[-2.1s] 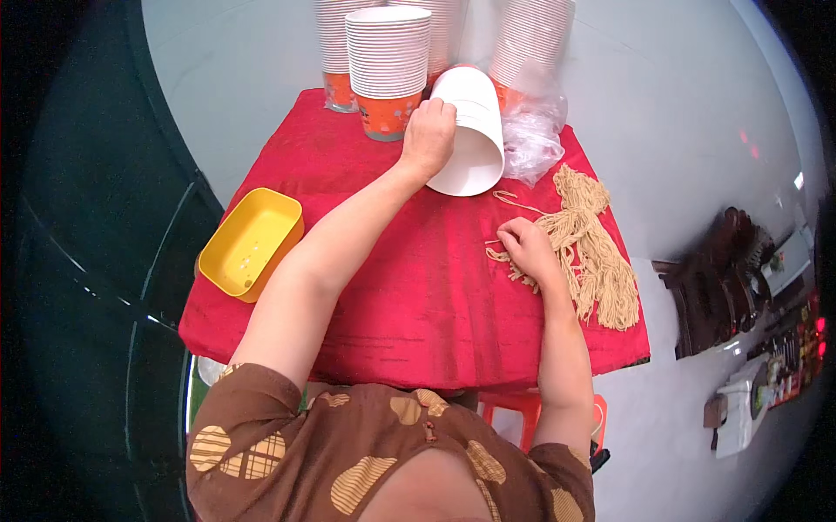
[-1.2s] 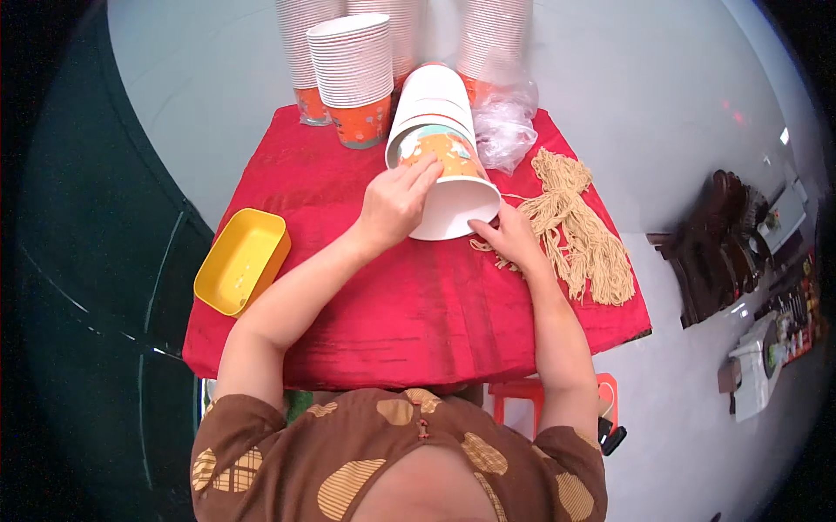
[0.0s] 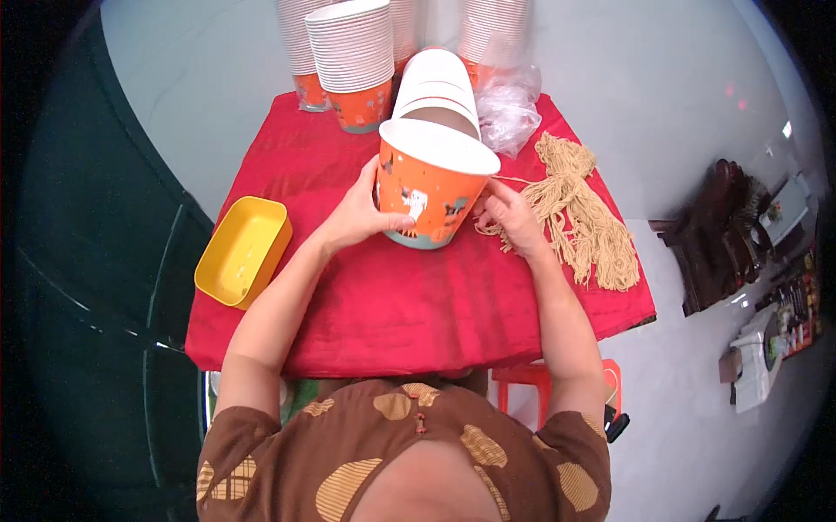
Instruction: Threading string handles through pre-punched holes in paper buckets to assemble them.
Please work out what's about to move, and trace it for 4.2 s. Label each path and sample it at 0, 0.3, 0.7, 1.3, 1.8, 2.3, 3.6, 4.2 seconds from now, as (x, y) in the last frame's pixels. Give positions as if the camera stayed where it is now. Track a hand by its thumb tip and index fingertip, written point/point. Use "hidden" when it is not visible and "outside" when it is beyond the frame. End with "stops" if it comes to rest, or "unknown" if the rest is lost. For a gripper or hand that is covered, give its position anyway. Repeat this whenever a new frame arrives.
orange printed paper bucket: (431, 185) (419, 199) (397, 202) (377, 193) (392, 204) (377, 219) stops
single tan string: hidden hidden hidden hidden (489, 213) (484, 218) (474, 262) (473, 284)
left hand: (416, 223)/(388, 153) (407, 258)/(367, 169) (406, 262)/(357, 182) (393, 247)/(336, 184) (393, 259)/(347, 192) (343, 227)/(326, 190) (402, 302)/(407, 277) (399, 297)/(384, 299)
right hand: (488, 198)/(474, 182) (462, 227)/(460, 197) (471, 242)/(460, 209) (489, 193)/(486, 179) (497, 205)/(497, 200) (483, 217)/(485, 213) (429, 297)/(430, 301) (413, 317)/(412, 314)

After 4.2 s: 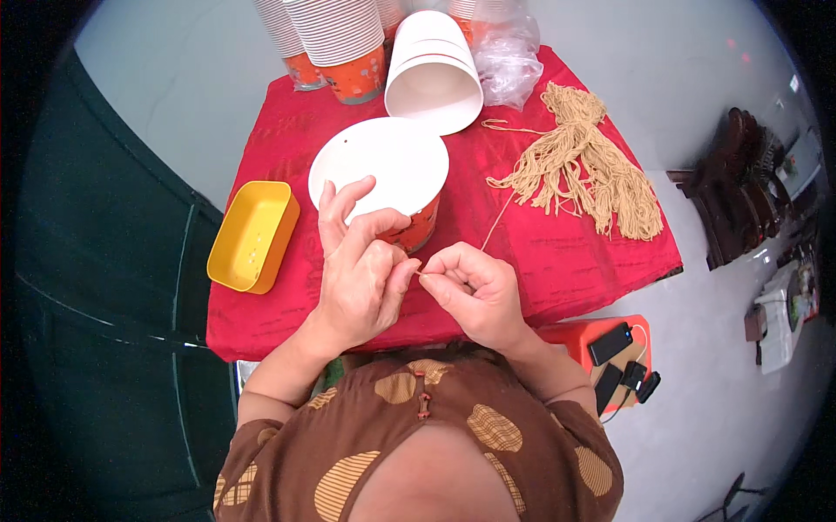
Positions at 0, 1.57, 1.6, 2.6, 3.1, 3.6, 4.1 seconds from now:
orange printed paper bucket: (381, 180) (381, 180) (381, 180) (366, 167) (378, 163) (381, 161) (385, 160)
single tan string: (487, 240) (496, 210) (497, 210) (476, 257) (500, 215) (498, 215) (491, 238)
left hand: (410, 261)/(393, 264) (406, 205)/(420, 197) (408, 208)/(421, 200) (404, 202)/(401, 201) (418, 202)/(413, 202) (426, 193)/(420, 203) (430, 194)/(431, 202)
right hand: (428, 281)/(426, 278) (431, 220)/(432, 230) (430, 220)/(431, 230) (416, 198)/(426, 205) (429, 189)/(445, 194) (435, 188)/(453, 198) (443, 193)/(456, 201)

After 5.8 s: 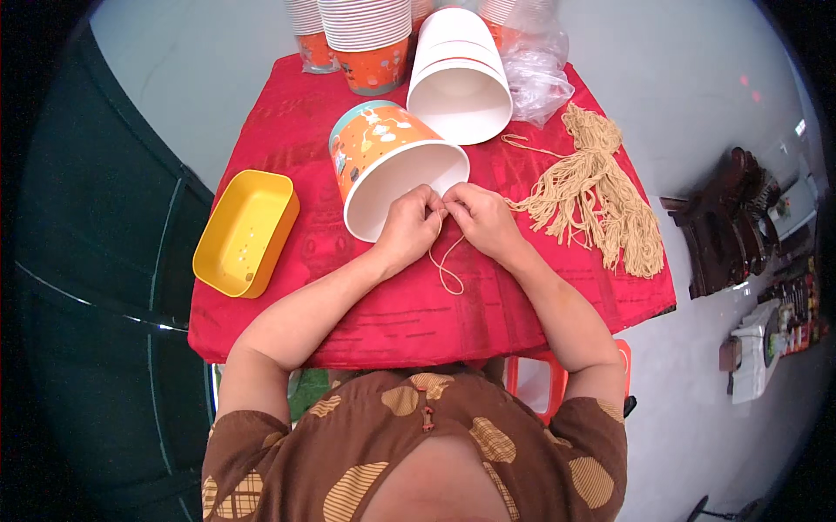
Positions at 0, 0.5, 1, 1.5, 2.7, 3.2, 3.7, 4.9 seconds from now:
left hand: (441, 211)/(435, 211) (441, 207)/(433, 211) (439, 209)/(434, 213) (442, 203)/(436, 209) (434, 210)/(435, 207) (428, 207)/(432, 195) (428, 203)/(422, 198) (421, 204)/(416, 203)
right hand: (451, 204)/(451, 200) (452, 208)/(455, 204) (453, 206)/(454, 203) (453, 209)/(456, 207) (446, 203)/(443, 199) (446, 204)/(443, 200) (447, 200)/(437, 191) (445, 221)/(449, 215)

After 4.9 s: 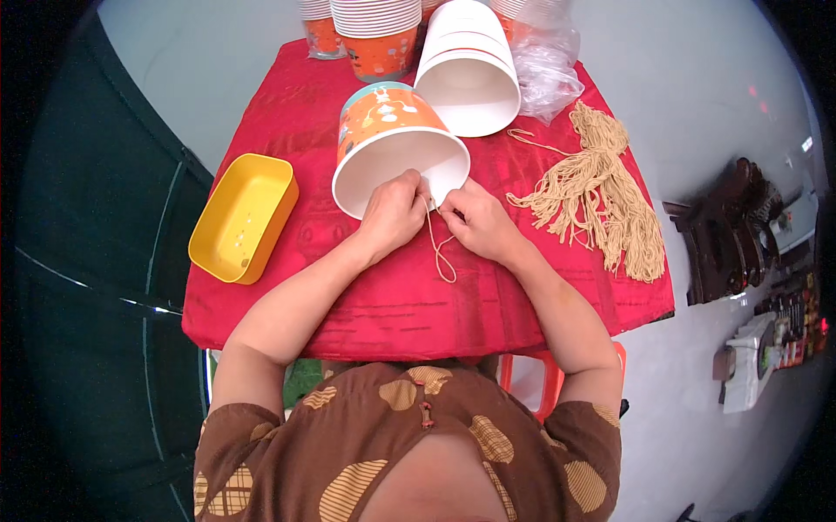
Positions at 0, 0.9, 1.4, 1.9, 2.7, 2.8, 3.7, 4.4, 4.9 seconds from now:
single tan string: (445, 265) (438, 255) (434, 251) (434, 253) (481, 211) (494, 207) (505, 192) stops
left hand: (422, 195)/(417, 194) (438, 197)/(431, 204) (432, 207)/(432, 203) (432, 209)/(431, 204) (433, 199)/(430, 198) (435, 197)/(432, 199) (432, 196)/(430, 198) (432, 191)/(433, 196) (431, 176)/(438, 190)
right hand: (447, 213)/(450, 208) (453, 213)/(453, 210) (452, 211)/(453, 208) (451, 209)/(455, 211) (495, 177)/(489, 170) (512, 170)/(505, 165) (449, 201)/(449, 190) (440, 200)/(446, 197) (442, 196)/(446, 196)

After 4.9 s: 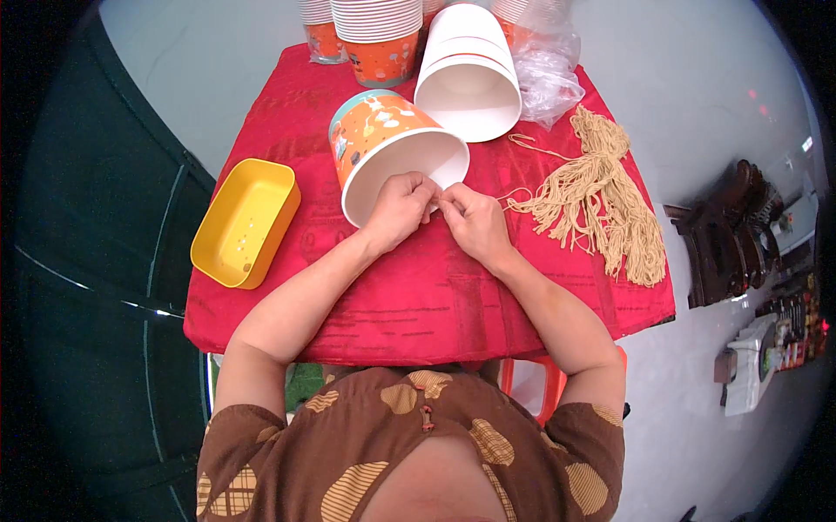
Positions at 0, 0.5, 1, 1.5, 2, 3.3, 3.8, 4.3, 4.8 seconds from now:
left hand: (433, 182)/(440, 196) (430, 203)/(426, 198) (430, 206)/(427, 204) (429, 206)/(424, 204) (427, 205)/(423, 205) (426, 209)/(424, 208) (429, 213)/(428, 210) (426, 206)/(420, 208) (423, 207)/(418, 209)

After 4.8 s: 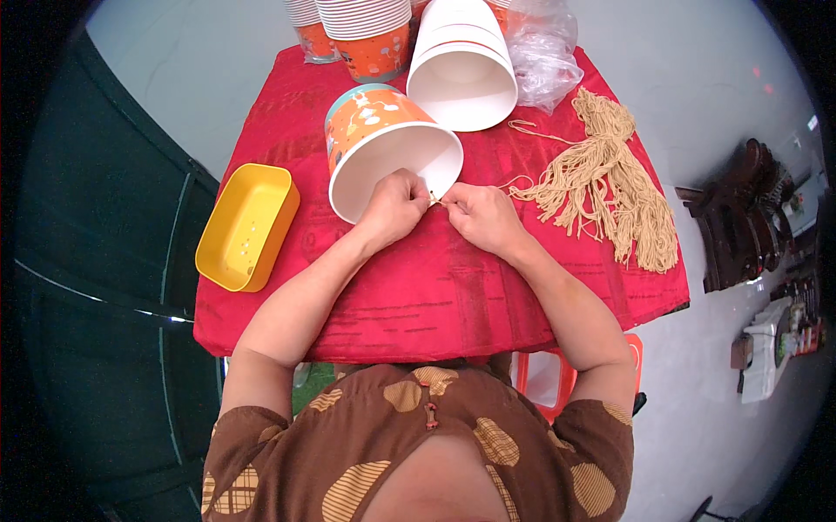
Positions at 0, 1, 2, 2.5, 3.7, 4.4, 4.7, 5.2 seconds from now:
orange printed paper bucket: (389, 147) (388, 147) (395, 173) (376, 210) (379, 195) stops
single tan string: (507, 184) (507, 184) (498, 199) (489, 212) (456, 241) (454, 226) (458, 225) (445, 238)
left hand: (424, 200)/(419, 202) (418, 199)/(419, 204) (417, 262)/(405, 215) (318, 236)/(305, 204) (279, 209)/(332, 269) (431, 307)/(428, 292) (450, 316)/(436, 303) (431, 305)/(424, 309)
right hand: (454, 205)/(449, 203) (460, 203)/(446, 195) (462, 175)/(465, 170) (457, 243)/(449, 219) (498, 328)/(491, 341) (502, 267)/(468, 272) (477, 279)/(454, 277) (472, 294)/(465, 279)

